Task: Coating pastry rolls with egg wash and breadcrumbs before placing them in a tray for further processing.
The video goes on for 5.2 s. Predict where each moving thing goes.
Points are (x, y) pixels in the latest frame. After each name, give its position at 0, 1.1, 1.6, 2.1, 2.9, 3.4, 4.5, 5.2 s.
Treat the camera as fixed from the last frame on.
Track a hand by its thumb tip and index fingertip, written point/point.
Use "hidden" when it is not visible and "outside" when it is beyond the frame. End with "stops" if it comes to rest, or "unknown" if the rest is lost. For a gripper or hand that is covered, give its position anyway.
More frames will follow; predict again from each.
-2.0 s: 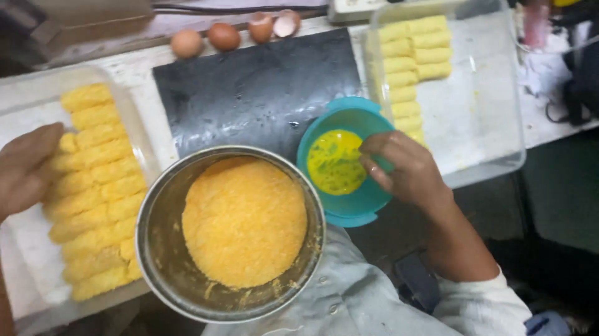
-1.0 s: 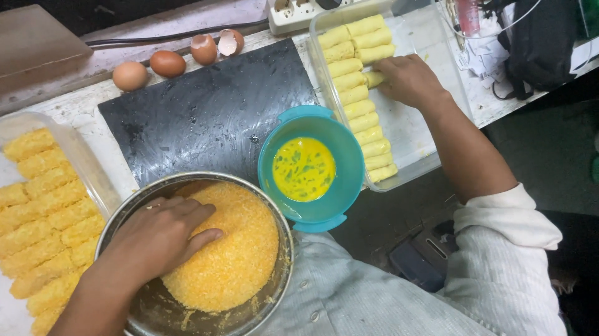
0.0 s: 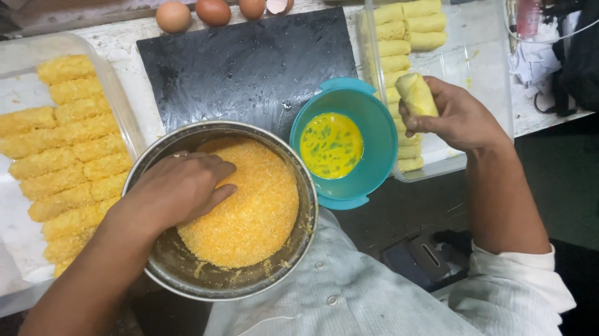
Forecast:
yellow pastry roll: (417, 97) (323, 140) (323, 144) (321, 138) (319, 143) (309, 142) (333, 153) (339, 149)
right hand: (408, 126)/(401, 97) (338, 147)/(337, 135) (337, 154)/(332, 138) (334, 137)/(337, 134) (335, 152)/(334, 140) (325, 152)/(314, 133) (344, 154)/(342, 161) (355, 152)/(347, 156)

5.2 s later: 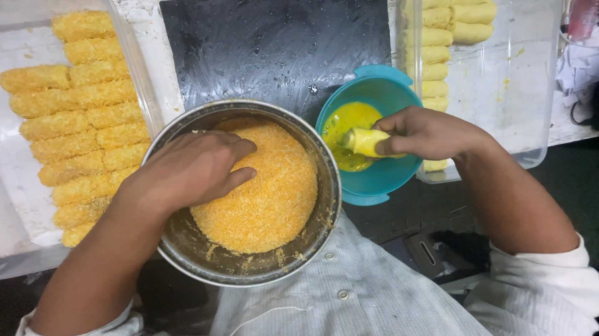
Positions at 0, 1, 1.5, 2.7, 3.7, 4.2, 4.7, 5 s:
yellow pastry roll: (370, 143) (374, 134) (375, 135) (395, 128) (421, 110) (310, 174) (265, 213) (270, 210)
left hand: (250, 172)/(243, 167) (251, 173)/(244, 168) (252, 172)/(246, 165) (253, 178)/(236, 172) (253, 169)/(239, 169) (238, 161)/(260, 124) (303, 164)/(297, 154) (274, 225)/(299, 222)
right hand: (384, 147)/(373, 150) (380, 137)/(374, 142) (378, 138)/(377, 147) (402, 135)/(387, 133) (426, 122)/(432, 90) (320, 201)/(310, 193) (398, 205)/(391, 199) (413, 171)/(408, 168)

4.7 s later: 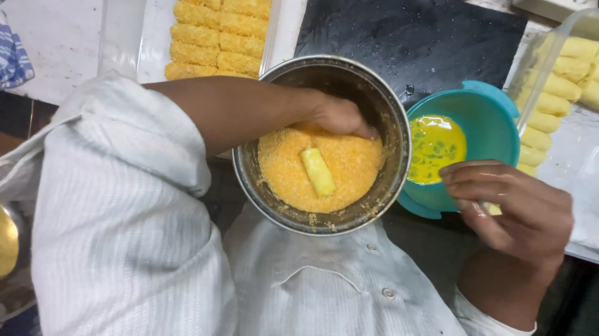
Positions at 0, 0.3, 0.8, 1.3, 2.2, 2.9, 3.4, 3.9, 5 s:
yellow pastry roll: (318, 172) (325, 169) (336, 171) (347, 122) (252, 12) outside outside outside outside
yellow pastry roll: (590, 94) (590, 94) (590, 94) (590, 94) (590, 94) (590, 94) (590, 94) outside (583, 137)
left hand: (375, 139)/(368, 135) (326, 179)/(346, 189) (330, 195)/(348, 156) (339, 147)/(350, 104) (244, 43)/(241, 23) outside unknown
right hand: (458, 200)/(453, 192) (479, 189)/(476, 185) (466, 186)/(463, 179) (462, 184)/(457, 175) (445, 178)/(439, 169) (443, 175)/(437, 167) (476, 148)/(482, 140) outside (588, 140)/outside

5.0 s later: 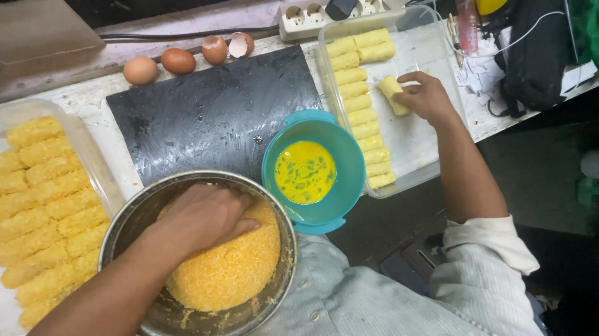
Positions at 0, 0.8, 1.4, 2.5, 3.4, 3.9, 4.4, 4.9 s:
yellow pastry roll: (394, 95) (294, 156) (301, 169) (305, 160) (298, 180) (298, 178) (312, 190) (334, 173)
left hand: (259, 223)/(240, 213) (249, 228)/(236, 218) (249, 228)/(228, 220) (245, 229)/(224, 226) (242, 229)/(226, 224) (244, 229)/(227, 222) (246, 227)/(227, 221) (247, 224)/(226, 221)
right hand: (397, 98)/(400, 80) (312, 165)/(298, 153) (311, 178)/(311, 168) (318, 171)/(312, 157) (296, 183)/(295, 173) (304, 184)/(297, 174) (314, 187)/(314, 184) (339, 191)/(315, 180)

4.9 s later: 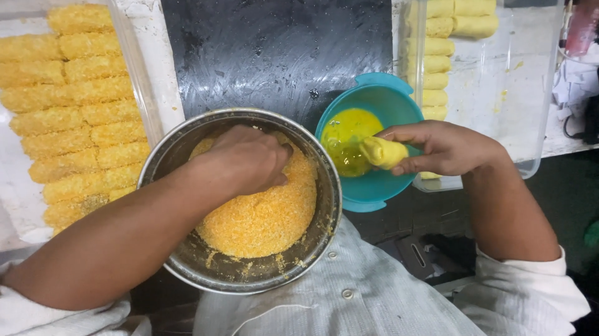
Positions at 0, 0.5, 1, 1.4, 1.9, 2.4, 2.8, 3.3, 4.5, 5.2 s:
yellow pastry roll: (384, 152) (359, 140) (387, 147) (371, 166) (259, 202) (259, 202) (260, 192) (290, 186) (277, 180) (264, 168)
left hand: (285, 183)/(262, 174) (279, 183)/(263, 174) (276, 175)/(261, 170) (242, 170)/(251, 157) (281, 158)/(274, 163) (269, 188)/(300, 180) (248, 209)/(242, 200) (306, 214)/(276, 162) (266, 188)/(274, 168) (260, 190)/(252, 179)
right hand: (396, 174)/(370, 156) (362, 155)/(358, 129) (424, 133)/(409, 131) (388, 175)/(381, 166) (359, 247)/(348, 238) (396, 192)/(394, 187) (389, 192)/(385, 186) (400, 190)/(395, 182) (391, 190)/(386, 179) (387, 189)/(380, 177)

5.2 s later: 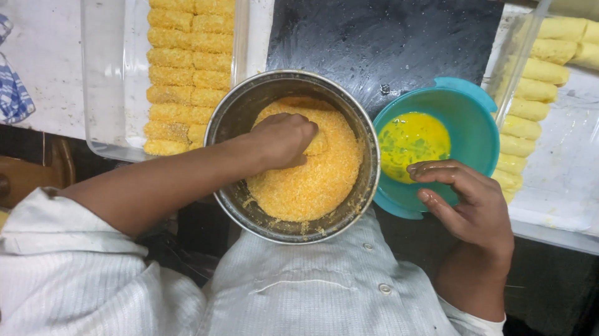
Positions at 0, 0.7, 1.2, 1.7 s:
yellow pastry roll: (312, 143) (229, 43) outside outside
right hand: (420, 194)/(417, 180) (419, 192)/(414, 180) (409, 194)/(404, 181) (407, 187)/(401, 173)

